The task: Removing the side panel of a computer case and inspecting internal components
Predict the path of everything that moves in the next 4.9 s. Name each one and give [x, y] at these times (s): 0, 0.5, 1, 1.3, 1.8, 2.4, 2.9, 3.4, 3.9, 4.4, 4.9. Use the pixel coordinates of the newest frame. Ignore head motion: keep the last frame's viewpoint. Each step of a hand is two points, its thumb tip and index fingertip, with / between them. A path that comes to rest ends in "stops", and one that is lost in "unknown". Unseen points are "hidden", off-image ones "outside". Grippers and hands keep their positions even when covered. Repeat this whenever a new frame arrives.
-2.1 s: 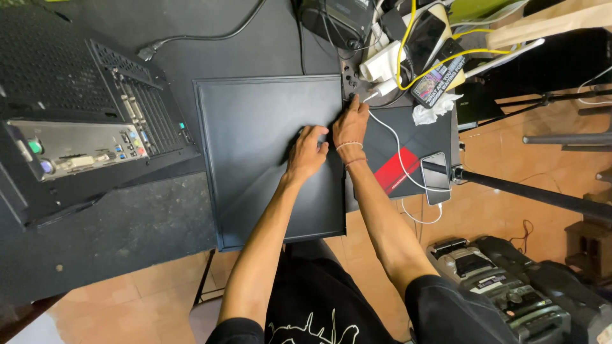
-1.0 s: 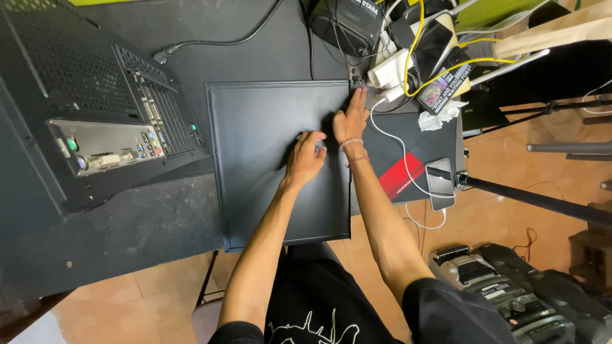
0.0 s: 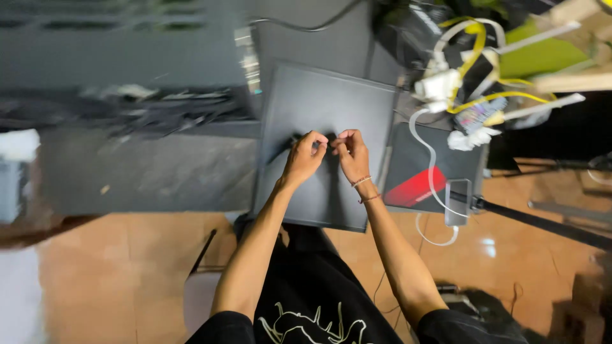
screwdriver bit box with translucent lid: [10, 189] [10, 189] [10, 189] [10, 189] [10, 189] [10, 189] [10, 189] [10, 189] [10, 189] [2, 180] [33, 182]
left hand: [323, 145]/[325, 142] [174, 199]/[165, 193] [177, 206]/[162, 188] [174, 202]/[159, 187] [96, 253]/[87, 235] [54, 299]/[46, 295] [22, 328]/[6, 331] outside outside outside outside
right hand: [340, 145]/[340, 138] [200, 154]/[195, 147] [186, 130]/[192, 133] [178, 152]/[180, 152] [167, 222]/[187, 178] [99, 298]/[120, 234] [94, 306]/[114, 243] [99, 272]/[114, 228] [3, 257]/[4, 226] outside [20, 216]/[42, 195]

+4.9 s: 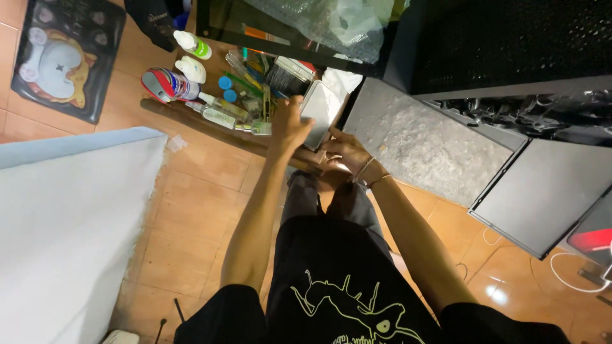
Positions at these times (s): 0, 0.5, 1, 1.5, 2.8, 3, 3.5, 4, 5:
black metal side panel: [543, 191] [543, 191] [543, 191] [543, 191] [543, 191] [543, 191] [543, 191] [543, 191] [554, 182]
screwdriver bit box with translucent lid: [316, 115] [328, 115] [319, 117] [322, 113] [313, 114] stops
left hand: [312, 122]/[301, 100] [352, 145]/[347, 129] [353, 149]/[350, 131] [343, 136]/[339, 115] [407, 168]/[413, 166] [427, 176]/[432, 174] [479, 143]/[469, 119] [484, 187]/[490, 151] [525, 201]/[496, 178]
right hand: [324, 147]/[327, 131] [354, 86]/[365, 66] [325, 86]/[329, 67] [344, 69]/[340, 48] [440, 166]/[443, 158] [477, 200]/[478, 197] [529, 227]/[525, 221] [551, 227]/[535, 229] [559, 231]/[547, 231]

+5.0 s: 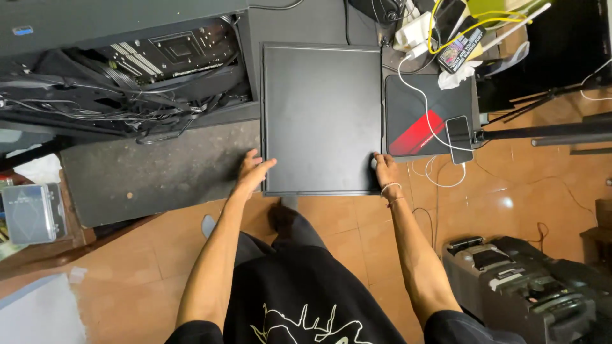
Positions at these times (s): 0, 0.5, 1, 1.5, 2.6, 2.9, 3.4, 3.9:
black metal side panel: [322, 118] [323, 150] [346, 171] [372, 266] [363, 199] [365, 198] [360, 184] [357, 174]
left hand: [276, 160]/[255, 153] [267, 182]/[261, 190] [295, 197]/[270, 208] [329, 260]/[310, 268] [337, 201]/[333, 196] [338, 199]/[334, 193] [333, 200]/[326, 196] [343, 197]/[329, 187]
right hand: [375, 152]/[376, 157] [382, 186]/[376, 197] [387, 224]/[379, 233] [383, 320]/[388, 311] [385, 230]/[388, 227] [378, 221]/[386, 217] [375, 208]/[382, 206] [362, 200]/[362, 201]

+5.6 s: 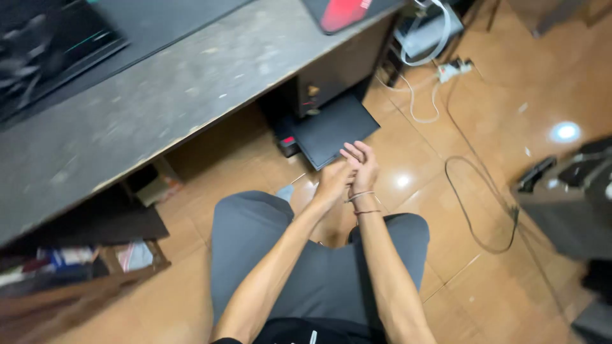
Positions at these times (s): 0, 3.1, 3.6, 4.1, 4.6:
black computer case: [48, 48] [48, 48] [48, 48] outside outside
left hand: [354, 165]/[357, 170] [150, 248]/[157, 251] unknown
right hand: [371, 148]/[358, 147] [247, 166]/[255, 159] outside outside outside

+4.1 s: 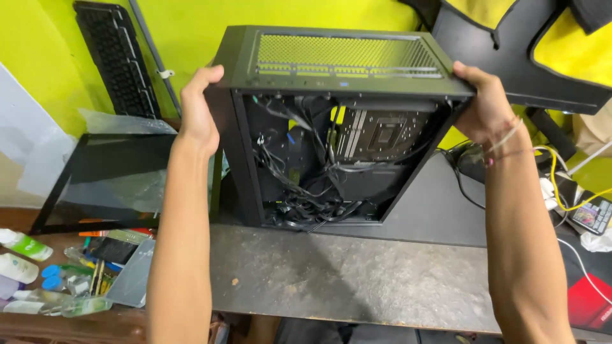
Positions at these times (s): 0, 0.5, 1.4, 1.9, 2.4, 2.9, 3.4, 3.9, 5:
black computer case: [339, 129] [344, 149] [359, 187] [353, 159] [345, 164] [350, 208] [341, 221] [336, 216] [346, 213]
left hand: [220, 72]/[220, 72] [195, 101]/[201, 94] [214, 122]/[210, 105] [226, 94]/[205, 87] [254, 127]/[239, 109] [256, 237]/[265, 213] [276, 316]/[286, 254] [305, 207]/[300, 201] [291, 128]/[275, 131]
right hand: [452, 66]/[433, 70] [490, 117]/[474, 121] [491, 138]/[482, 113] [470, 105]/[473, 87] [431, 112]/[440, 93] [452, 180]/[448, 153] [461, 232]/[450, 199] [460, 243]/[469, 231] [441, 198]/[466, 169]

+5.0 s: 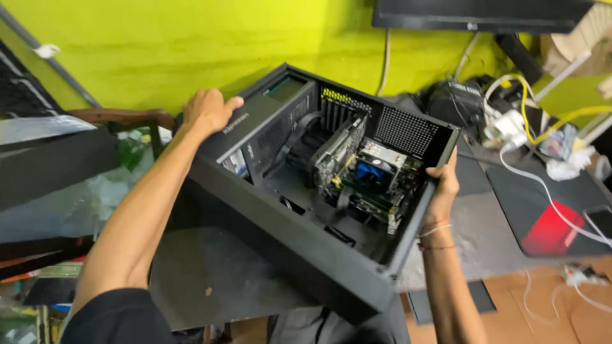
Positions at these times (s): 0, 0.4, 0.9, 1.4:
black computer case: [320, 186] [337, 167] [337, 181] [337, 179]
left hand: [239, 100]/[220, 106] [221, 131]/[207, 140] [228, 154]/[225, 169] [268, 155]/[262, 140]
right hand: [423, 164]/[447, 124] [431, 105]/[424, 89] [418, 124]/[401, 105] [414, 113]/[410, 111]

